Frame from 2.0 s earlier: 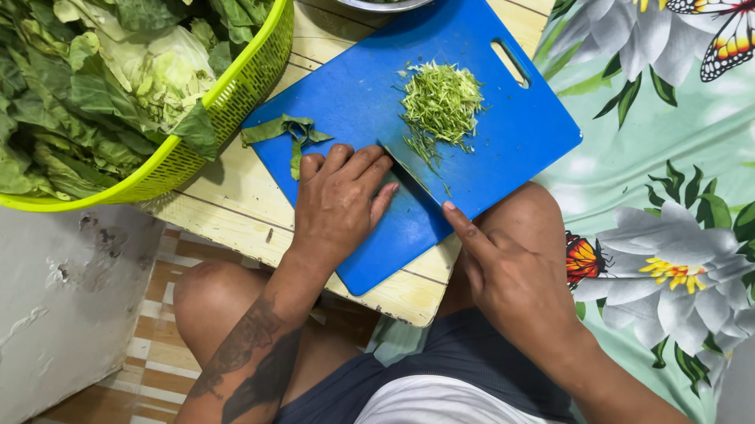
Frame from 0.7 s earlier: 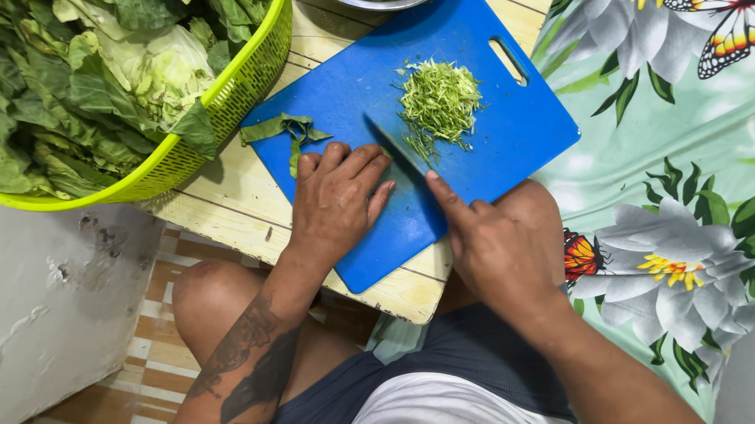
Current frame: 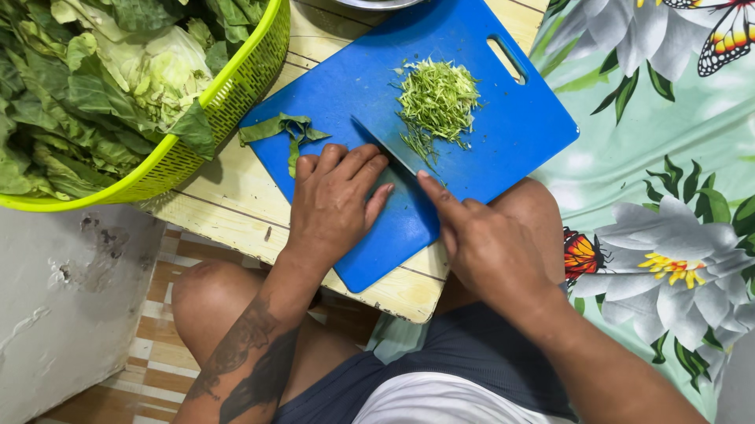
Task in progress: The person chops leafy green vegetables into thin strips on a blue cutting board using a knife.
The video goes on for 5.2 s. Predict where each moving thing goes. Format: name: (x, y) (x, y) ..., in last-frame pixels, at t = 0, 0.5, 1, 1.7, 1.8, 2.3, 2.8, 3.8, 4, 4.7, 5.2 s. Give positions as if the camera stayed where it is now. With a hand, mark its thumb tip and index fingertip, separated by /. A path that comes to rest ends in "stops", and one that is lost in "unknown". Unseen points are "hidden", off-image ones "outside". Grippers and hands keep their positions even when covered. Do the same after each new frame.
kitchen knife: (395, 153) (416, 181) (415, 149) (416, 172) (418, 174) (419, 175) (400, 157) (414, 154) (415, 178) (417, 162) (398, 159)
right hand: (445, 226)/(426, 175) (463, 259)/(442, 202) (461, 225)/(445, 172) (463, 249)/(443, 196) (464, 252)/(446, 197) (466, 253)/(448, 198) (446, 235)/(429, 180) (453, 230)/(437, 176) (462, 255)/(444, 201) (464, 242)/(446, 188) (450, 234)/(429, 178)

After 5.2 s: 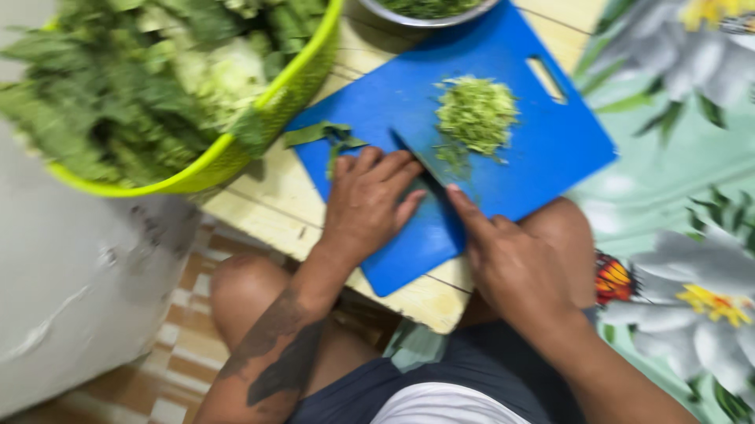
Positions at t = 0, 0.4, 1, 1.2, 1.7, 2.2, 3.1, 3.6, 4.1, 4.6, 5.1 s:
kitchen knife: (427, 166) (456, 178) (442, 188) (427, 168) (441, 188) (441, 176) (442, 189) (428, 162) (440, 185) (444, 173) (423, 163)
right hand: (474, 242)/(456, 185) (498, 258)/(484, 201) (486, 274)/(463, 214) (477, 255)/(454, 192) (483, 272)/(466, 212) (484, 258)/(469, 201) (482, 275)/(466, 211) (467, 240)/(455, 187) (481, 271)/(461, 208) (482, 254)/(471, 195) (472, 250)/(449, 188)

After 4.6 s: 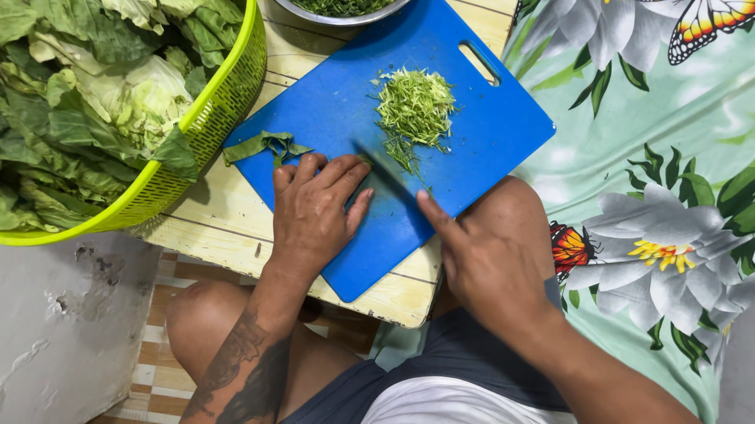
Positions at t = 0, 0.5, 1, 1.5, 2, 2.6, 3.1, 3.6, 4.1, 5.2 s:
kitchen knife: (394, 173) (372, 166) (392, 187) (389, 165) (379, 178) (386, 189) (360, 167) (384, 189) (370, 156) (387, 188)
right hand: (443, 248)/(423, 191) (433, 246)/(401, 188) (446, 266)/(420, 209) (435, 238)/(414, 183) (431, 255)/(406, 198) (437, 264)/(415, 211) (416, 237)/(390, 188) (439, 266)/(413, 213) (425, 226)/(398, 176) (441, 266)/(412, 208)

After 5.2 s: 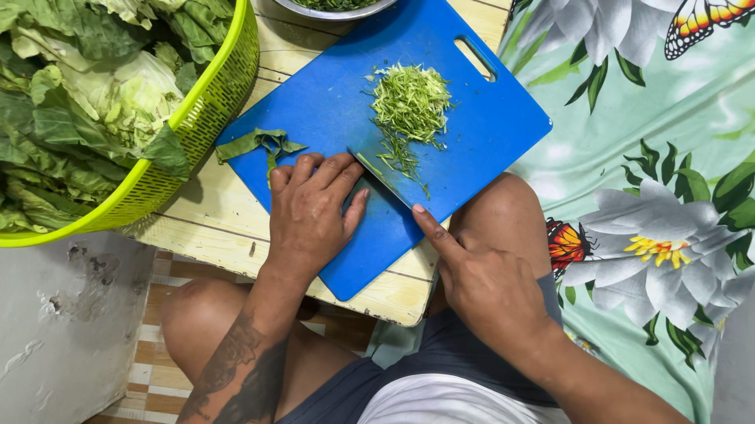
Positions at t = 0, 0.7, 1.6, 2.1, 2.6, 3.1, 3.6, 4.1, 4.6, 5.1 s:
kitchen knife: (389, 184) (393, 181) (390, 191) (362, 159) (385, 184) (392, 179) (367, 167) (390, 188) (397, 161) (393, 181)
right hand: (443, 262)/(415, 203) (447, 258)/(422, 203) (450, 266)/(418, 211) (421, 230)/(392, 182) (445, 263)/(412, 203) (444, 257)/(421, 200) (427, 247)/(400, 190) (443, 264)/(420, 207) (444, 238)/(422, 181) (444, 262)/(422, 204)

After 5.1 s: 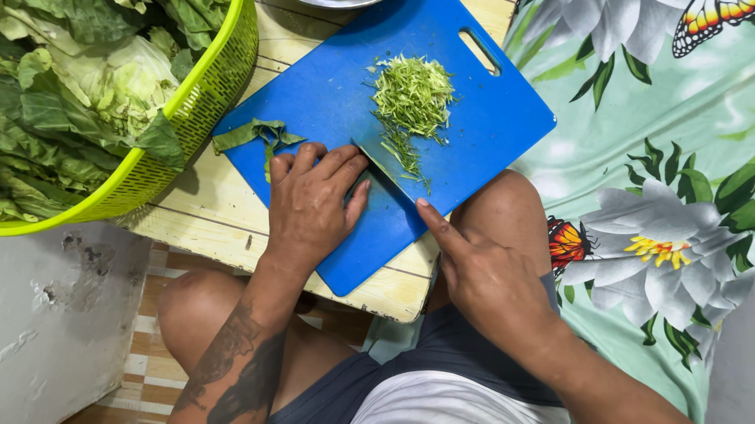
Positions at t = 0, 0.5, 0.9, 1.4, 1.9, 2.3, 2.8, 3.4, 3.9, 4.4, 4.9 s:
kitchen knife: (393, 175) (397, 159) (392, 172) (396, 174) (374, 155) (403, 174) (390, 172) (392, 180) (375, 159) (388, 178) (403, 161)
right hand: (443, 257)/(422, 198) (444, 238)/(426, 181) (447, 252)/(422, 194) (448, 252)/(427, 196) (427, 231)/(405, 177) (454, 252)/(435, 196) (444, 252)/(421, 193) (445, 258)/(423, 201) (426, 228)/(406, 178) (446, 258)/(421, 200) (453, 240)/(434, 184)

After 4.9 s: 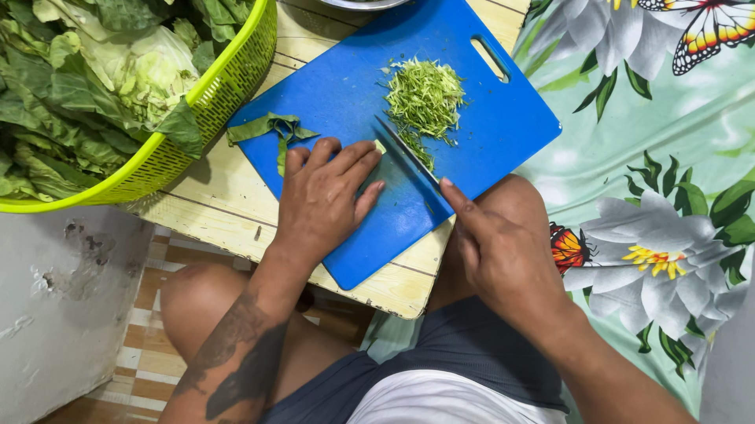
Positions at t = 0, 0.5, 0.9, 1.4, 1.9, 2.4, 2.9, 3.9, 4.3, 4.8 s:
kitchen knife: (415, 155) (393, 153) (410, 171) (405, 175) (407, 164) (396, 163) (408, 172) (404, 173) (401, 144) (404, 170)
right hand: (461, 236)/(445, 180) (445, 236)/(422, 175) (459, 249)/(439, 197) (457, 255)/(432, 194) (453, 241)/(434, 186) (445, 242)/(424, 185) (460, 249)/(438, 194) (456, 251)/(433, 196) (442, 213)/(426, 162) (456, 250)/(432, 194)

